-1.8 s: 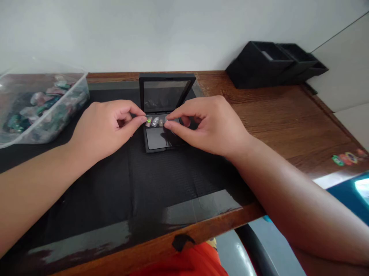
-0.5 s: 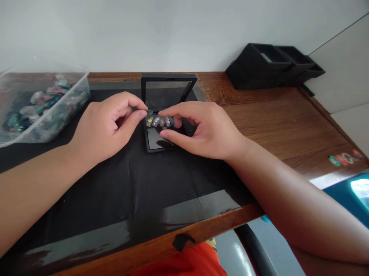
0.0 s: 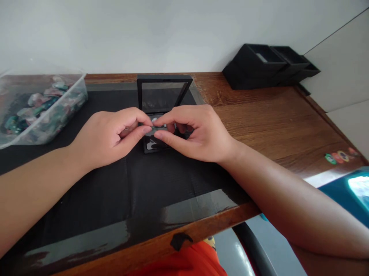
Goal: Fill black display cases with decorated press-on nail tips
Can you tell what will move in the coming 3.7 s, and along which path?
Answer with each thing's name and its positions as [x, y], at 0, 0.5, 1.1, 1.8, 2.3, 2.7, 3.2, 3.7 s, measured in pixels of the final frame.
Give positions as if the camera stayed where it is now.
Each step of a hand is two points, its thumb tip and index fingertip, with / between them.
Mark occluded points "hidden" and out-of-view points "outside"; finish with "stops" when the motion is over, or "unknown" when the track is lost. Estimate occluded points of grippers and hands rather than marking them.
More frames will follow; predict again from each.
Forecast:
dark green nail tip: [153, 129] [157, 129] [161, 124] [164, 120] [158, 140] [154, 140] [157, 137] hidden
left hand: [144, 126]/[146, 131] [147, 128]/[147, 130] [150, 136]/[155, 137] [129, 142]/[127, 140] [135, 146]/[135, 145] [134, 129]/[133, 135] [149, 135]/[153, 136] [146, 139]/[156, 146]
right hand: [154, 133]/[152, 129] [162, 128]/[160, 134] [168, 121]/[166, 128] [170, 120]/[166, 128] [170, 134]/[170, 141] [165, 143]/[159, 148] [163, 135]/[158, 136] [152, 145]/[152, 141]

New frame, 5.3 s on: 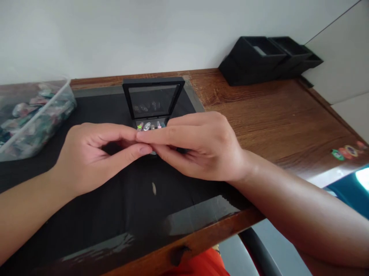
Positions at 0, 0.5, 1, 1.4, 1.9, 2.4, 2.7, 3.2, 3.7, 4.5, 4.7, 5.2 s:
dark green nail tip: hidden [149, 147] [147, 146] [147, 147] [150, 143] [143, 144] [149, 143] [148, 142] [148, 143] [152, 145] [152, 142] [153, 140]
beige nail tip with shiny gem: [154, 188] hidden hidden hidden hidden hidden hidden [145, 154] [140, 150] [146, 150] stops
left hand: [149, 144]/[149, 143] [161, 246]/[168, 253] [168, 234]/[157, 240] [170, 197]/[156, 207] [139, 135]/[143, 140] [137, 144]/[143, 143] [136, 144]/[136, 150] [139, 148]/[145, 153] [134, 142]/[135, 142] [147, 151]/[143, 149] [147, 150]/[148, 143] [144, 148]/[144, 145]
right hand: [153, 139]/[134, 138] [160, 133]/[144, 135] [155, 142]/[147, 142] [155, 146]/[151, 150] [164, 136]/[150, 138] [167, 138]/[149, 143] [164, 136]/[149, 140] [167, 140]/[148, 143] [159, 143]/[144, 144] [158, 142]/[163, 150] [158, 144]/[162, 152] [160, 139]/[153, 139]

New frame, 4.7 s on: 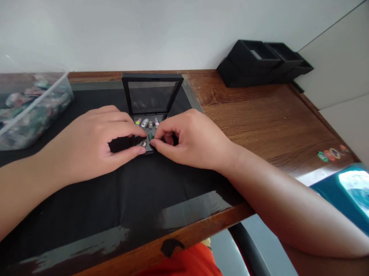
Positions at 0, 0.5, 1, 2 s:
left hand: [145, 144]/[146, 139] [142, 143]/[142, 140] [143, 141]/[140, 140] [137, 127]/[139, 126]
right hand: [156, 139]/[160, 147] [158, 134]/[151, 134] [154, 140]/[148, 138] [162, 126]/[161, 122]

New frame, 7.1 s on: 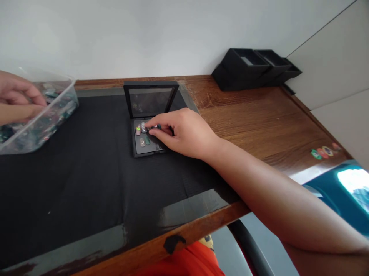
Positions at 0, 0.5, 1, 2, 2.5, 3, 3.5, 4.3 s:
pink nail tip with white decorations: hidden hidden [142, 125] [148, 132] [145, 135] [144, 137] [144, 139] [143, 141]
right hand: [152, 130]/[145, 128] [153, 128]/[145, 125] [144, 136]/[138, 120] [152, 135]/[138, 121] [150, 136]/[134, 126] [148, 140]/[134, 129] [149, 142]/[132, 133] [147, 141]/[133, 133]

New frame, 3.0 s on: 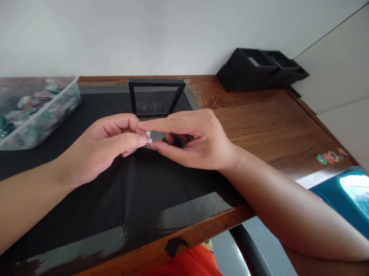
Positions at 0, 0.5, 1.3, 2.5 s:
left hand: [146, 137]/[141, 145] [146, 140]/[138, 148] [144, 138]/[134, 150] [144, 142]/[141, 148]
right hand: [152, 140]/[138, 128] [153, 142]/[137, 132] [152, 142]/[137, 132] [152, 143]/[137, 136]

